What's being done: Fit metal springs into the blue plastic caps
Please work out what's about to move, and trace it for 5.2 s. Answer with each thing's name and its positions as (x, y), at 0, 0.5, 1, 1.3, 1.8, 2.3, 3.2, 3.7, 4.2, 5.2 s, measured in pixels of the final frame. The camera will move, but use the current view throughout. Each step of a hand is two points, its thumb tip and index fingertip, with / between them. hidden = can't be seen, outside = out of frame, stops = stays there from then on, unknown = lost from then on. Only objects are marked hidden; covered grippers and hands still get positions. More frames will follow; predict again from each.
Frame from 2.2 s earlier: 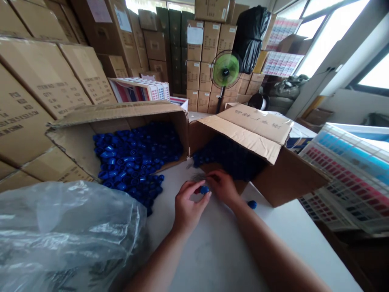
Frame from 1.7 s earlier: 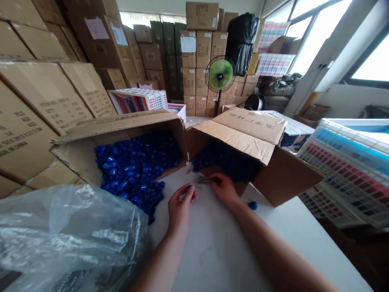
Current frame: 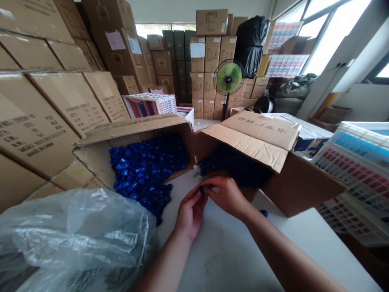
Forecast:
blue plastic cap: (202, 190) (201, 191) (201, 191) (204, 192) (210, 193) (211, 195) (279, 229) (319, 249) stops
assembled blue plastic cap: (264, 213) (264, 213) (264, 213) (264, 213) (264, 213) (264, 213) (290, 229) (308, 239) stops
blue plastic cap half: hidden hidden hidden (180, 171) (214, 189) (212, 194) hidden hidden hidden hidden
right hand: (207, 189)/(198, 183) (182, 192)/(178, 191) (157, 183)/(164, 183) (177, 178)/(182, 171) (216, 187)/(215, 183) (215, 194)/(216, 193) (262, 214)/(257, 211) (308, 248)/(303, 228) (316, 254)/(316, 222) (239, 184)/(236, 181)

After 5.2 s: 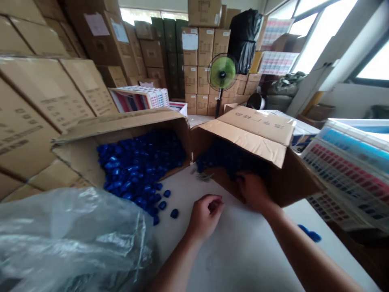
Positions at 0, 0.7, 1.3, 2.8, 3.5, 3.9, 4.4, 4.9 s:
left hand: (223, 203)/(221, 196) (221, 202)/(220, 196) (211, 194)/(209, 188) (206, 189)/(208, 189) (211, 190)/(207, 192) (212, 192)/(209, 191) (211, 192)/(206, 190) (209, 192)/(206, 191)
right hand: (236, 180)/(233, 177) (213, 177)/(213, 175) (191, 174)/(190, 172) (210, 191)/(209, 188) (216, 191)/(209, 186) (214, 192)/(209, 187) (213, 192)/(207, 188) (211, 192)/(206, 189)

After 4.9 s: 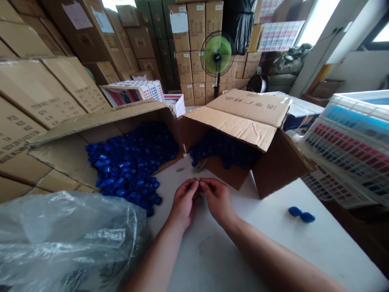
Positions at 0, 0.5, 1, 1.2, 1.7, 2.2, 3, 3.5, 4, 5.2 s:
blue plastic cap: (188, 189) (187, 189) (182, 187) (182, 186) (190, 190) (192, 192) (197, 186) (200, 183) (200, 184) (195, 181)
left hand: (199, 182)/(197, 182) (198, 181)/(199, 177) (196, 179)/(194, 181) (196, 179)/(191, 173) (205, 187)/(202, 186) (208, 190)/(207, 188) (199, 185)/(197, 180) (197, 184)/(198, 176) (199, 186)/(198, 178) (196, 184)/(195, 175)
right hand: (201, 183)/(198, 180) (202, 184)/(199, 177) (204, 181)/(202, 176) (206, 181)/(202, 176) (205, 183)/(201, 181) (205, 186)/(200, 185) (205, 180)/(209, 176) (206, 179)/(206, 175) (202, 181)/(202, 180) (214, 181)/(212, 173)

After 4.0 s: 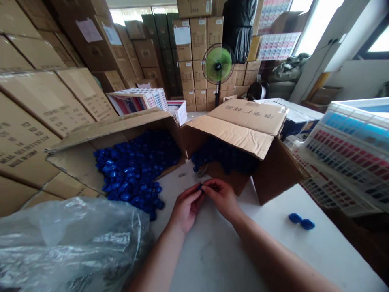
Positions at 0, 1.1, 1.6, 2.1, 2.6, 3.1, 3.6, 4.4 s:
blue plastic cap half: hidden hidden hidden (194, 185) (213, 179) (211, 181) (209, 184) (209, 188)
right hand: (203, 184)/(203, 183) (215, 185)/(212, 177) (139, 208)/(147, 212) (182, 194)/(187, 186) (214, 182)/(211, 173) (214, 182)/(211, 177) (213, 187)/(211, 180) (208, 194)/(205, 186)

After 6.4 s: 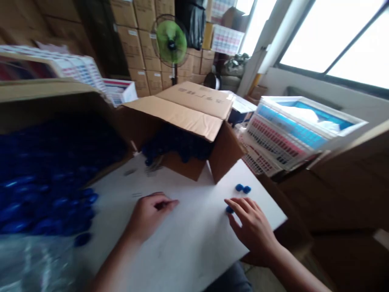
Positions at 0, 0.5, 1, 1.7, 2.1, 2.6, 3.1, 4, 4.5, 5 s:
blue plastic cap half: hidden hidden hidden hidden (118, 195) (147, 181) (145, 183) (153, 183) (148, 181) (143, 182)
small metal spring: hidden hidden hidden hidden hidden hidden hidden (153, 179) (149, 179) (143, 180)
left hand: (180, 203)/(176, 208) (180, 208)/(177, 209) (204, 226)/(200, 226) (89, 223)/(103, 214) (117, 198)/(116, 190) (147, 185)/(147, 177) (141, 188)/(141, 180) (151, 188)/(150, 178) (146, 187)/(146, 177) (142, 186)/(144, 178)

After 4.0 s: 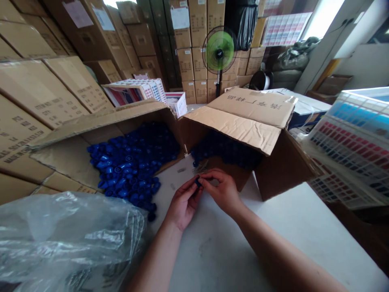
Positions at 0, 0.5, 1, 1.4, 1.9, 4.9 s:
blue plastic cap half: (198, 182) (195, 179) (191, 179) (190, 177) (196, 181) hidden
blue plastic cap half: hidden hidden (200, 197) (205, 176) (206, 172) hidden
small metal spring: (199, 178) (196, 178) (191, 177) (191, 177) (196, 179) hidden
left hand: (197, 186)/(196, 176) (193, 184)/(193, 175) (191, 183)/(192, 176) (189, 182)/(190, 174) (195, 184)/(196, 177) unknown
right hand: (201, 180)/(200, 178) (204, 177)/(195, 175) (191, 196)/(192, 192) (202, 183)/(203, 176) (210, 170)/(207, 167) unknown

